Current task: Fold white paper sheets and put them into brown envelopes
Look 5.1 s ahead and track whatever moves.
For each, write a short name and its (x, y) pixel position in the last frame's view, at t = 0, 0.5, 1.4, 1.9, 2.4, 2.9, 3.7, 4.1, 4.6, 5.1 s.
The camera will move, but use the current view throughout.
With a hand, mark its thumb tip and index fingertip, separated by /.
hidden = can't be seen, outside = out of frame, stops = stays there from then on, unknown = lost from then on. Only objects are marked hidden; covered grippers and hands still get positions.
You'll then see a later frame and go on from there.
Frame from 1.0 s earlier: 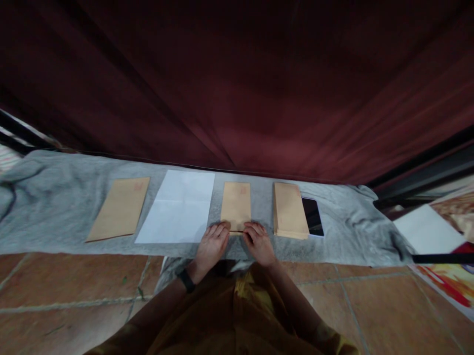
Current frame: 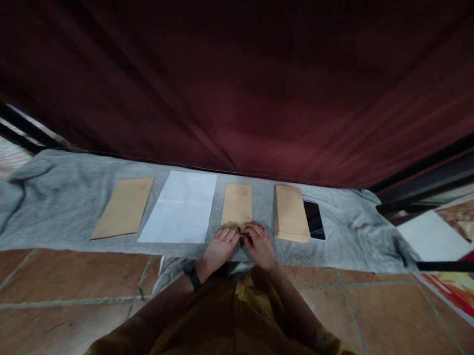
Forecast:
right hand: (245, 236)/(242, 235) (246, 235)/(242, 235) (249, 237)/(242, 233) (247, 238)/(242, 233) (248, 237)/(242, 232) (247, 234)/(243, 233) (239, 249)/(234, 237) stops

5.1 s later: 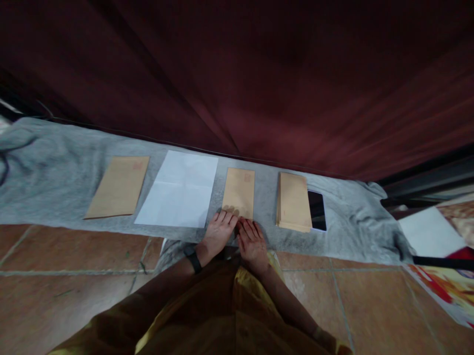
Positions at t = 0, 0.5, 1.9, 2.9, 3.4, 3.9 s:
brown paper envelope: (238, 193) (239, 194) (239, 192) (242, 186) stops
left hand: (232, 224)/(235, 221) (233, 238)/(237, 224) (223, 225)/(234, 219) (227, 219)/(239, 210) (234, 226)/(239, 212) (234, 226)/(241, 212)
right hand: (239, 236)/(236, 222) (239, 237)/(236, 222) (248, 219)/(244, 214) (254, 201)/(251, 201) (242, 218)/(240, 206) (239, 224)/(244, 210)

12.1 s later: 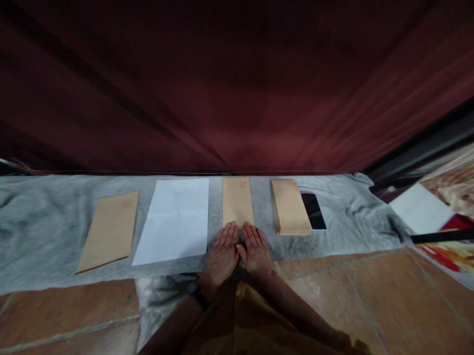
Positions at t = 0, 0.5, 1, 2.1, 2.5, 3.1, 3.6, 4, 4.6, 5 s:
left hand: (233, 247)/(238, 228) (232, 245)/(228, 227) (239, 245)/(241, 228) (237, 245)/(242, 230) (236, 245)/(241, 228) (235, 245)/(240, 228) (235, 246)/(234, 227) (232, 246)/(231, 227) (234, 245)/(240, 228) (236, 245)/(235, 228)

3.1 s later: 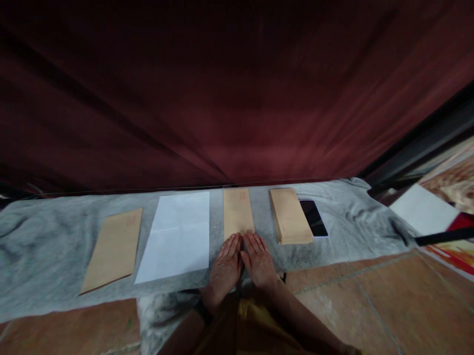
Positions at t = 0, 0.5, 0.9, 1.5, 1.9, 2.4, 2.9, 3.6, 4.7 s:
brown paper envelope: (238, 212) (238, 213) (238, 213) (238, 212) (238, 213) (238, 213) (238, 214) (234, 213) (223, 212)
left hand: (238, 257)/(242, 239) (238, 258)/(236, 239) (235, 258)/(234, 238) (237, 257)/(242, 239) (239, 258)/(237, 240) (237, 257)/(233, 240) (236, 258)/(233, 240) (238, 260)/(233, 240) (242, 233)/(246, 233)
right hand: (244, 253)/(245, 238) (247, 255)/(248, 238) (243, 255)/(245, 238) (244, 255)/(245, 239) (250, 255)/(251, 239) (253, 253)/(252, 238) (253, 235)/(255, 232) (242, 240)/(245, 241) (244, 244)/(237, 236)

